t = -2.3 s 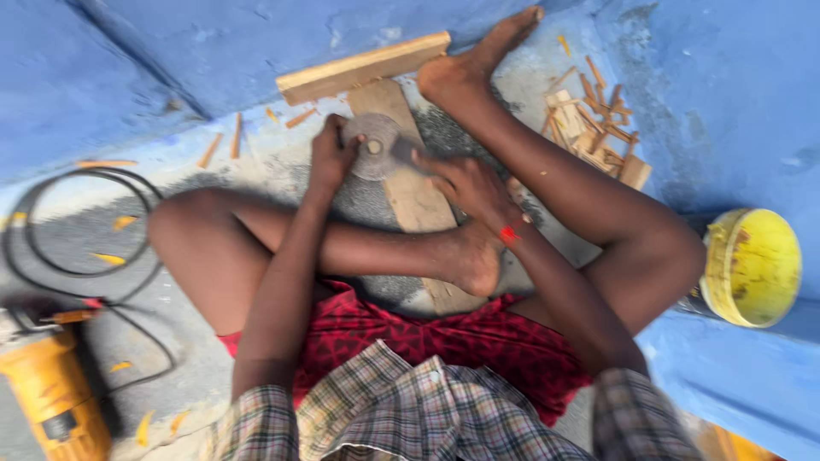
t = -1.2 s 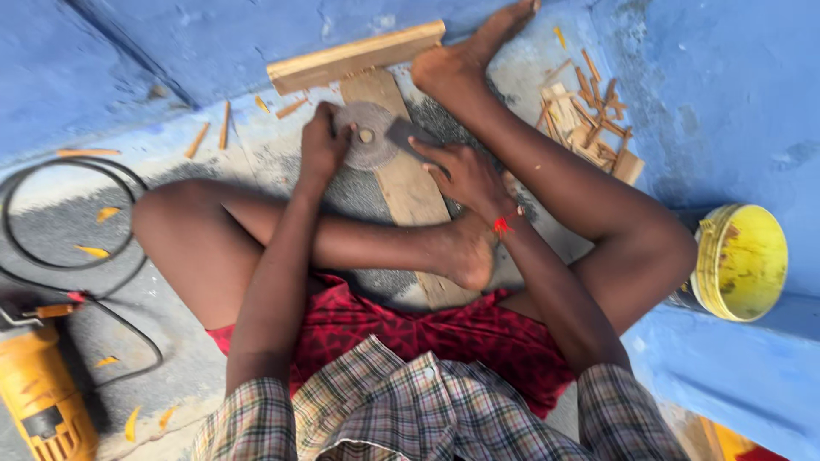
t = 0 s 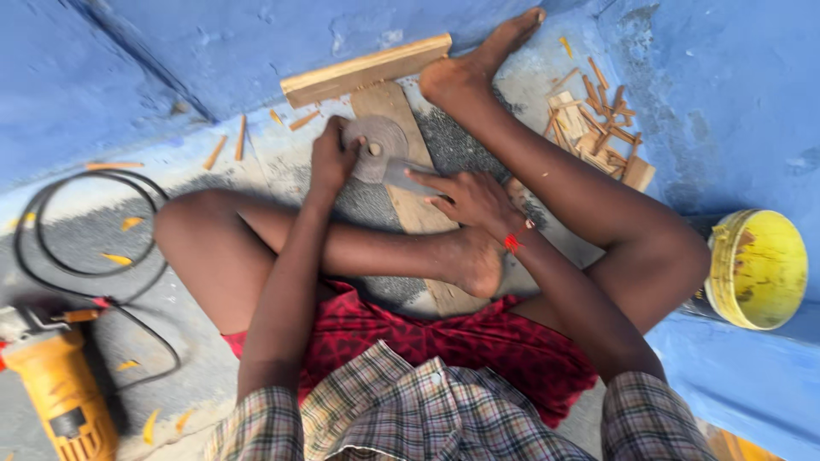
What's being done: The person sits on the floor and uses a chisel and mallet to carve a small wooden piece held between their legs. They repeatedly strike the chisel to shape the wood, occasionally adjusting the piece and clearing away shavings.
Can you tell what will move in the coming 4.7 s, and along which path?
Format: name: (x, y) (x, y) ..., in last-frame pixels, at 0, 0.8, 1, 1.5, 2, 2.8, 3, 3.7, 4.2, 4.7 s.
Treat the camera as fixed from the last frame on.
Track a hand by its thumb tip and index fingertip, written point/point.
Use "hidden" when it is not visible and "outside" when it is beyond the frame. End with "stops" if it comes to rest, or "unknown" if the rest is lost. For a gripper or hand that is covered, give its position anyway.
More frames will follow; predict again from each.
right hand: (427, 204)/(406, 171) (425, 188)/(410, 159) (426, 182)/(410, 157) (424, 198)/(404, 171) (427, 199)/(405, 173) (427, 187)/(403, 164) (424, 185)/(412, 160) (420, 195)/(405, 171) stops

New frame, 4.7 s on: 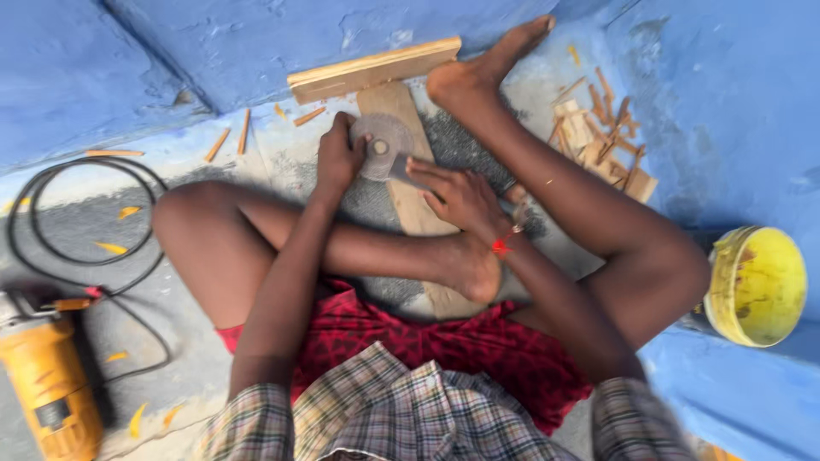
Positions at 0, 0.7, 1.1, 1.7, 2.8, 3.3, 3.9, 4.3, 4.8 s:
flat steel chisel with wooden handle: (455, 190) (449, 189) (453, 182) (461, 185) (451, 176) (452, 174) (450, 168) (457, 174) (449, 190)
right hand: (428, 198)/(410, 168) (423, 195)/(401, 166) (426, 185)/(412, 161) (431, 182)/(408, 160) (420, 175)/(411, 149) (423, 172)/(415, 146) (424, 179)/(406, 152) (431, 171)/(416, 143) (428, 198)/(407, 174)

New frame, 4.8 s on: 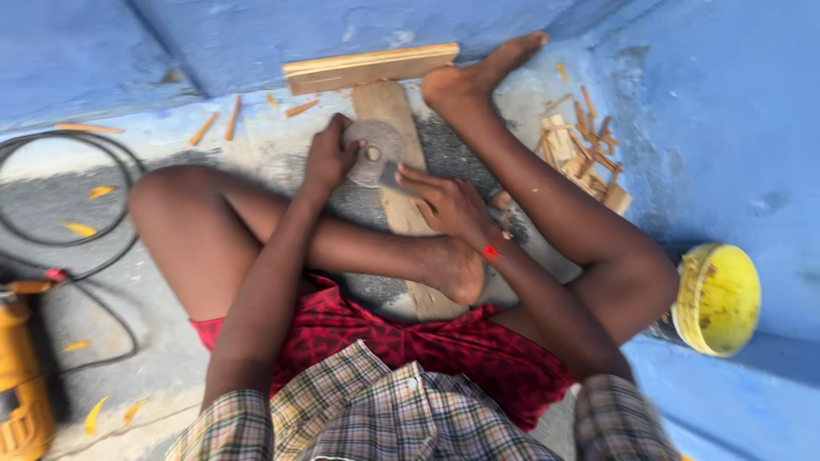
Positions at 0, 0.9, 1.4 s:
flat steel chisel with wooden handle: (442, 199) (447, 200) (458, 205)
right hand: (421, 205)/(402, 181) (422, 205)/(407, 180) (422, 183)/(409, 157)

